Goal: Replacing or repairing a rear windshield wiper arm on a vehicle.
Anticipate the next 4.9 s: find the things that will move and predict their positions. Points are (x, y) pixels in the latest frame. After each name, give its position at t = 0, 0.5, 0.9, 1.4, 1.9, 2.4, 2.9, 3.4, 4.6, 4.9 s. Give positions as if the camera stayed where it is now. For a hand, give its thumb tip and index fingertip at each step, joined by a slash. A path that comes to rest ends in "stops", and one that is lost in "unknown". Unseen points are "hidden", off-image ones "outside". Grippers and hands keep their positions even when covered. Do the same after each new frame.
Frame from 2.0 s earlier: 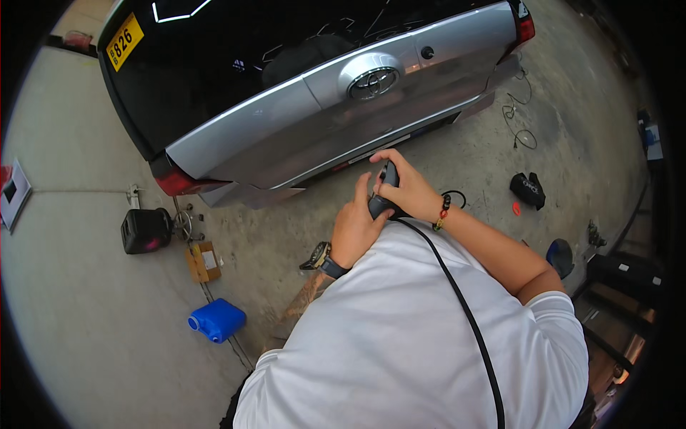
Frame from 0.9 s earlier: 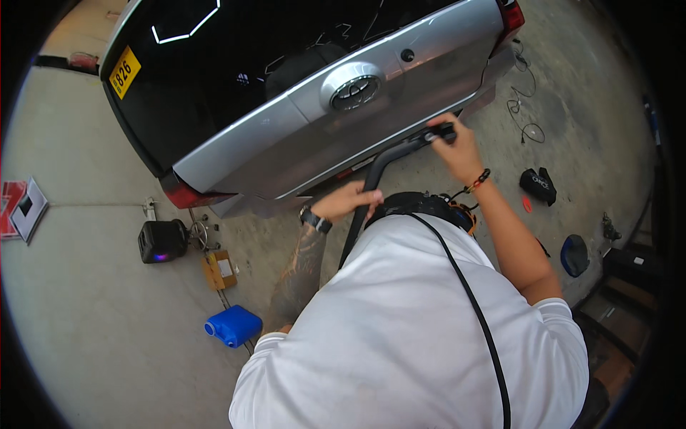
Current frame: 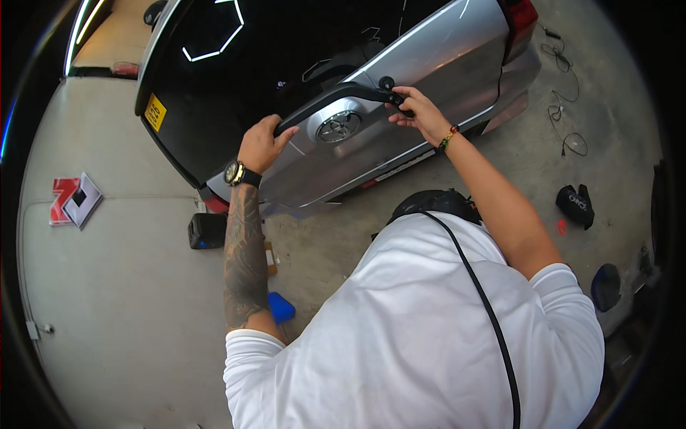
black curved wiper arm: (301, 114) (298, 91) (299, 84) (293, 90) (297, 80) (302, 70) (305, 69) (306, 72) (307, 65) (305, 66)
small black plastic wiper nut cover: (406, 106) (400, 104) (401, 98) (398, 90) (396, 89) (396, 98) (392, 103) (394, 110) (401, 103) (399, 99)
left hand: (297, 128)/(277, 126) (287, 104)/(271, 99) (289, 93)/(272, 90) (292, 98)/(273, 96) (350, 89)/(354, 69) (355, 84)/(351, 60) (367, 92)/(350, 68) (368, 93)/(351, 68) (362, 90)/(346, 66) (363, 89)/(347, 66)
right hand: (401, 103)/(392, 90) (386, 106)/(390, 91) (391, 97)/(393, 85) (391, 91)/(397, 81) (391, 86)/(395, 83) (397, 86)/(395, 87) (394, 89)/(393, 91) (395, 91)/(395, 93) (403, 101)/(402, 93) (403, 95)/(401, 91)

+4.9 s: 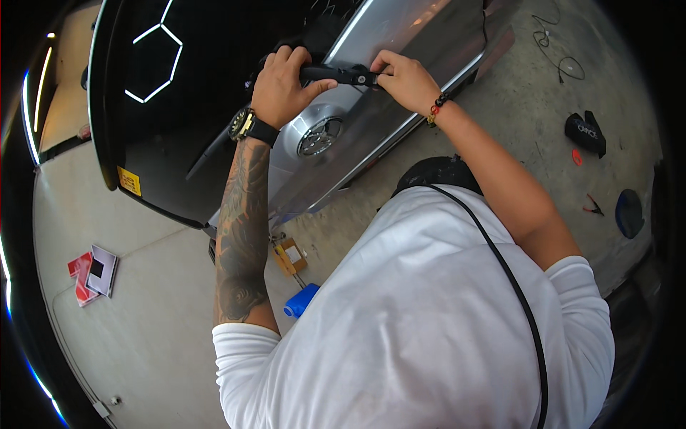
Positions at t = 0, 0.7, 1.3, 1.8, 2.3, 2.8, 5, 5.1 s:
small black plastic wiper nut cover: (378, 80) (385, 81) (385, 81) (380, 80) (386, 85) (384, 77) (384, 97) (385, 101)
left hand: (333, 85)/(305, 63) (336, 81)/(309, 59) (335, 82)/(309, 59) (332, 81)/(308, 60) (334, 82)/(308, 62) (332, 80)/(308, 60) (333, 96)/(308, 71) (333, 101)/(306, 74)
right hand: (382, 74)/(378, 70) (385, 80)/(371, 70) (387, 79)/(376, 70) (382, 75)/(379, 68) (374, 87)/(376, 71) (373, 83)/(374, 70) (384, 75)/(382, 77) (387, 83)/(383, 82)

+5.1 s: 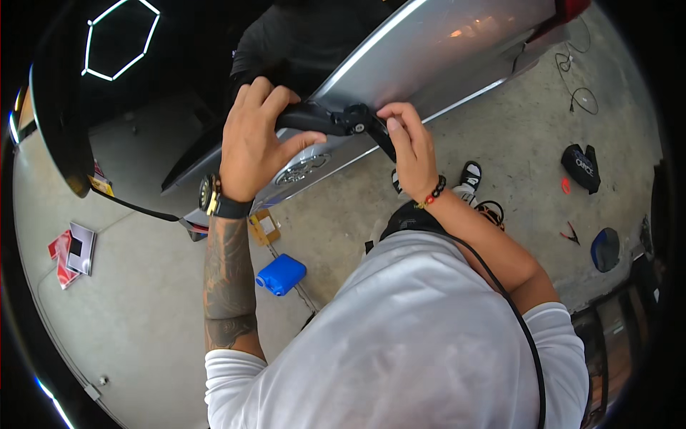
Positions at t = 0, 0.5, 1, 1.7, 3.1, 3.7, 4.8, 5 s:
black curved wiper arm: (236, 120) (237, 137) (230, 120) (210, 126) (238, 105) (250, 120) (256, 121) (257, 122)
small black plastic wiper nut cover: (383, 139) (383, 146) (388, 139) (398, 101) (372, 108) (381, 116) hidden hidden
left hand: (321, 141)/(292, 103) (319, 152)/(290, 111) (323, 133)/(295, 99) (329, 92)/(306, 62) (324, 117)/(299, 95) (346, 133)/(308, 105) (349, 127)/(312, 102) (351, 126)/(312, 98)
right hand: (389, 119)/(384, 114) (393, 129)/(384, 123) (399, 115)/(382, 121) (403, 94)/(395, 82) (361, 114)/(376, 100) (363, 122)/(382, 107) (366, 123)/(375, 100) (368, 121)/(376, 102)

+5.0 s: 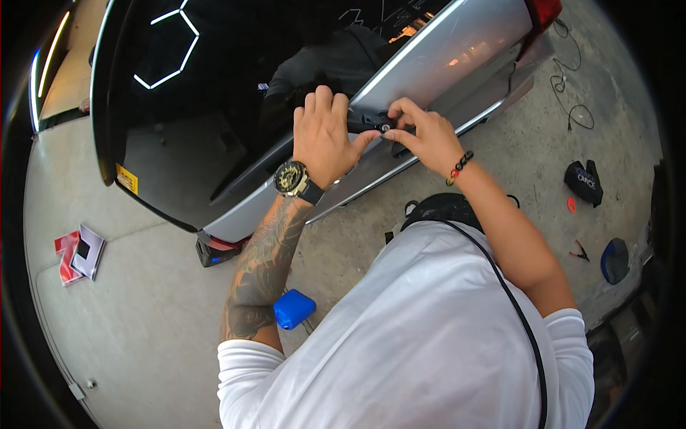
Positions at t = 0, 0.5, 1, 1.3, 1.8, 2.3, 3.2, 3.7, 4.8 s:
black curved wiper arm: (293, 131) (290, 134) (375, 96) stops
small black plastic wiper nut cover: hidden (407, 119) (431, 134) (416, 113) (414, 117) (412, 117) (412, 119) (402, 150) (407, 199)
left hand: (376, 135)/(345, 109) (374, 129)/(347, 102) (399, 165)/(393, 156) (401, 130)/(394, 118) (403, 118)/(397, 108) (399, 117)/(394, 106) (402, 114)/(395, 111) (396, 151)/(389, 140) (397, 193)/(396, 183)
right hand: (390, 132)/(396, 118) (391, 126)/(403, 113) (438, 124)/(423, 118) (416, 103)/(410, 102) (412, 110)/(404, 100) (408, 111)/(402, 99) (408, 112)/(400, 102) (403, 160)/(398, 134) (409, 210)/(403, 186)

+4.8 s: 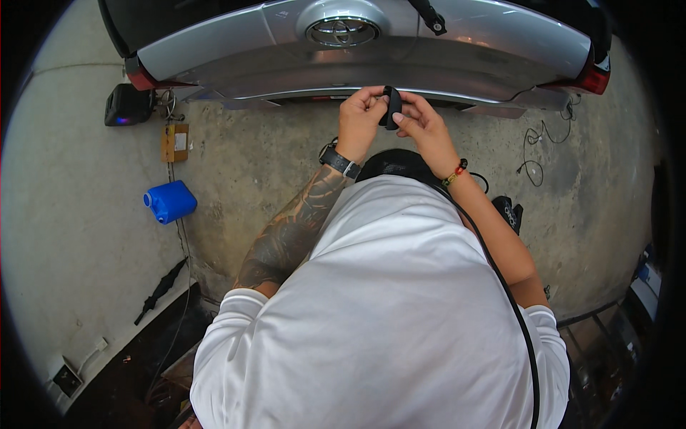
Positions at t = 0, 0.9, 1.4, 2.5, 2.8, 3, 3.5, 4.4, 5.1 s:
small black plastic wiper nut cover: (392, 107) (455, 58) (461, 58) (455, 56) (454, 61) (451, 61) (446, 61) (453, 59) (454, 54)
left hand: (385, 97)/(387, 89) (450, 57)/(448, 48) (453, 57)/(449, 50) (446, 51)/(440, 42) (449, 54)/(441, 41) (447, 53)/(441, 41) (441, 52)/(443, 45) (446, 54)/(438, 42) (450, 47)/(441, 42)
right hand: (395, 115)/(395, 94) (465, 51)/(452, 61) (470, 45)/(456, 53) (457, 37)/(450, 45) (457, 44)/(451, 46) (456, 45)/(451, 45) (451, 45)/(448, 44) (457, 44)/(446, 40) (455, 39)/(448, 39)

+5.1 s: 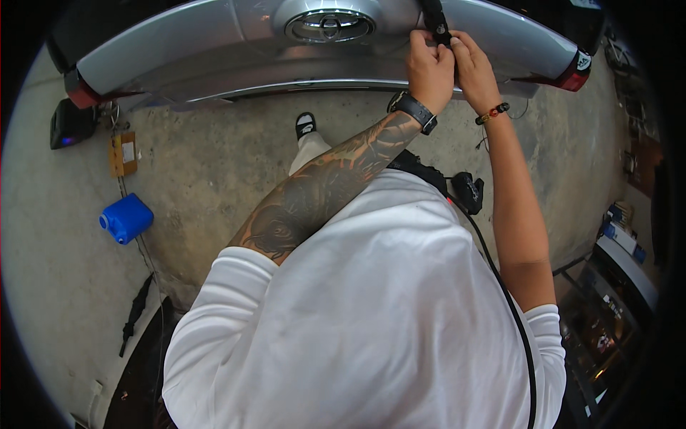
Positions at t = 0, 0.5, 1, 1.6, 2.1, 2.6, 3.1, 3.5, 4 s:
black curved wiper arm: (430, 4) (430, 4) (430, 4) (430, 4) (430, 4) (430, 4) (430, 4) (430, 4) outside
left hand: (445, 43)/(434, 37) (441, 44)/(430, 37) (448, 43)/(434, 36) (447, 50)/(433, 37) (446, 48)/(430, 36) (446, 50)/(431, 38) (446, 50)/(432, 38) (430, 45)/(421, 41) outside/(403, 21)
right hand: (454, 37)/(443, 34) (452, 39)/(439, 41) (458, 42)/(445, 43) (458, 40)/(443, 37) (459, 41)/(439, 35) (459, 39)/(441, 37) (453, 37)/(447, 36) (440, 43)/(437, 44) (435, 46)/(445, 51)

